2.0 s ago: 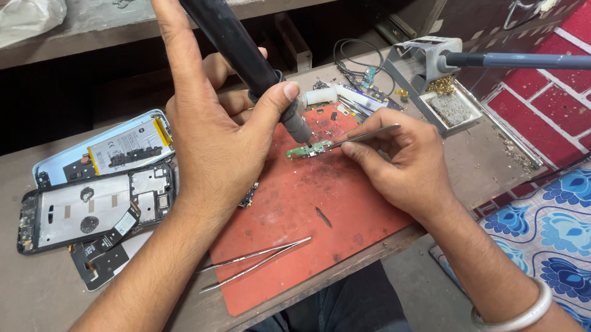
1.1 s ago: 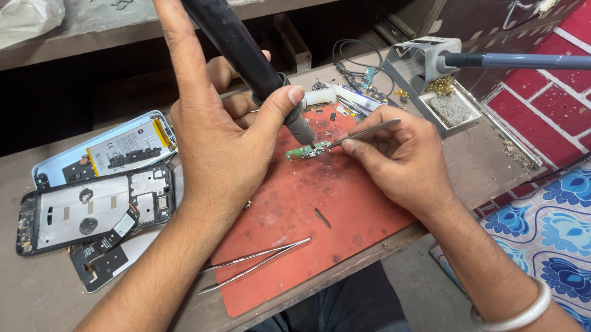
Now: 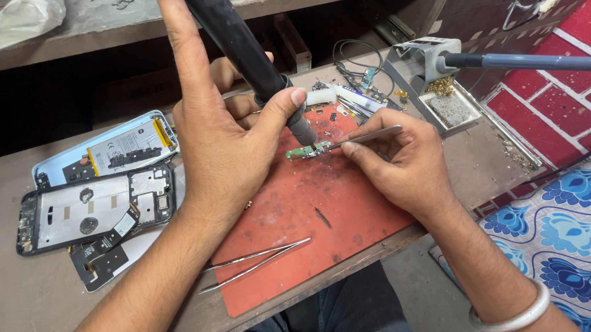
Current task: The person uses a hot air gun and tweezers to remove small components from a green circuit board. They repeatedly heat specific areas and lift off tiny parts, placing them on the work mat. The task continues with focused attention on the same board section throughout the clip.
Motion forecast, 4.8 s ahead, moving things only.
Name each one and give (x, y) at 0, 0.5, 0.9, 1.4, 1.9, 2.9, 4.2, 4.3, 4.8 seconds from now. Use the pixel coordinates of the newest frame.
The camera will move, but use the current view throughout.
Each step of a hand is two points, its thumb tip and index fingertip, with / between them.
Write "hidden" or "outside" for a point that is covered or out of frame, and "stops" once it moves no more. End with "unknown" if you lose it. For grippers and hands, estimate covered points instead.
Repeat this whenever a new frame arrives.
black hot air gun: (248, 59) (256, 60) (260, 63) (250, 60) stops
left hand: (290, 96)/(161, 13) (296, 98)/(174, 9) (300, 100)/(181, 4) (295, 95)/(164, 9) (295, 95)/(167, 7) (294, 96)/(168, 9) (294, 94)/(165, 3) (294, 93)/(166, 7) (296, 94)/(168, 8)

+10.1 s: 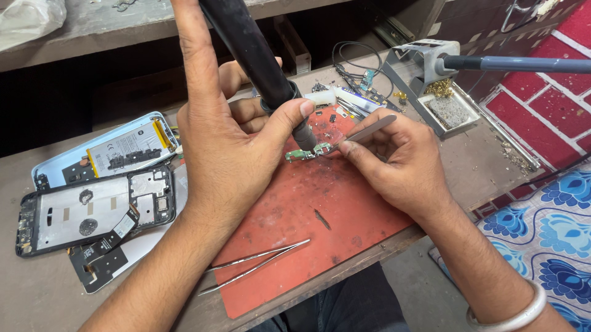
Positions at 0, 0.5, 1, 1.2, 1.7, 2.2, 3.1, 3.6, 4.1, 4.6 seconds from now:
black hot air gun: (260, 64) (257, 63) (256, 63) (256, 64) (256, 63) (256, 63) (239, 53) (219, 53) (210, 48) (218, 48)
curved-tip metal tweezers: (362, 134) (362, 134) (361, 134) (361, 134) (361, 134) (362, 133) (373, 124) (386, 115) (404, 110) (385, 118)
left hand: (297, 102)/(181, 2) (297, 100)/(178, 4) (296, 101)/(176, 9) (297, 99)/(175, 5) (295, 102)/(174, 4) (295, 102)/(174, 8) (279, 95)/(133, 19) (261, 87)/(102, 19) (250, 93)/(102, 30) (262, 87)/(114, 18)
right hand: (347, 146)/(351, 142) (347, 146)/(351, 143) (346, 146)/(350, 143) (346, 146)/(350, 143) (346, 146)/(350, 142) (346, 146)/(350, 139) (359, 134)/(364, 123) (373, 123)/(378, 113) (384, 116)/(390, 104) (372, 129)/(376, 114)

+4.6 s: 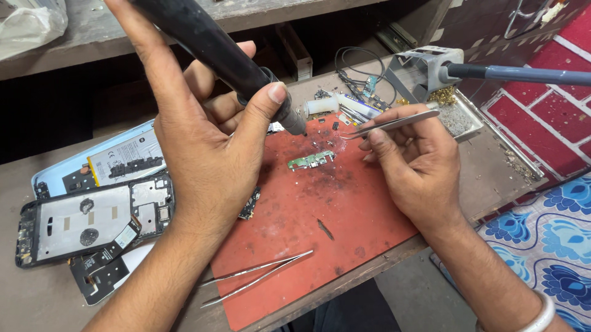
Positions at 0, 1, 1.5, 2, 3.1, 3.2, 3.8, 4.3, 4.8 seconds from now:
black hot air gun: (224, 57) (243, 60) (233, 68) (229, 66) (230, 67) (229, 67) (229, 67) stops
curved-tip metal tweezers: (389, 124) (399, 122) (392, 122) (361, 100) (354, 106) (354, 106) (353, 106) (353, 106) (367, 112)
left hand: (267, 95)/(123, 28) (277, 93)/(133, 30) (259, 94)/(122, 25) (251, 100)/(122, 33) (255, 100)/(124, 35) (257, 100)/(124, 34) (258, 97)/(123, 30) (260, 96)/(125, 29) (264, 94)/(131, 26)
right hand: (376, 135)/(380, 121) (379, 135)/(384, 119) (376, 133)/(381, 117) (353, 109)/(354, 111) (344, 113)/(350, 113) (344, 114)/(351, 115) (344, 114)/(350, 113) (345, 114)/(351, 114) (357, 127)/(362, 121)

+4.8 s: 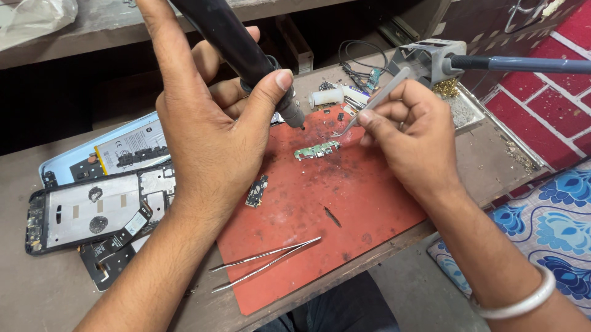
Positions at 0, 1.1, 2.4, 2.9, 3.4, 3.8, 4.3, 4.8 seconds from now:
black hot air gun: (240, 52) (253, 63) stops
curved-tip metal tweezers: (375, 100) (353, 120) (349, 124) (348, 125) (348, 126) (348, 125) (349, 123) (353, 123)
left hand: (273, 76)/(136, 3) (282, 93)/(170, 2) (288, 92)/(172, 4) (287, 95)/(171, 5) (291, 92)/outside (291, 91)/(175, 2) (293, 91)/outside (292, 92)/outside
right hand: (364, 115)/(370, 109) (345, 133)/(341, 120) (344, 136)/(342, 124) (344, 137)/(342, 123) (343, 135)/(340, 121) (343, 136)/(340, 123) (342, 136)/(339, 122) (348, 134)/(348, 123)

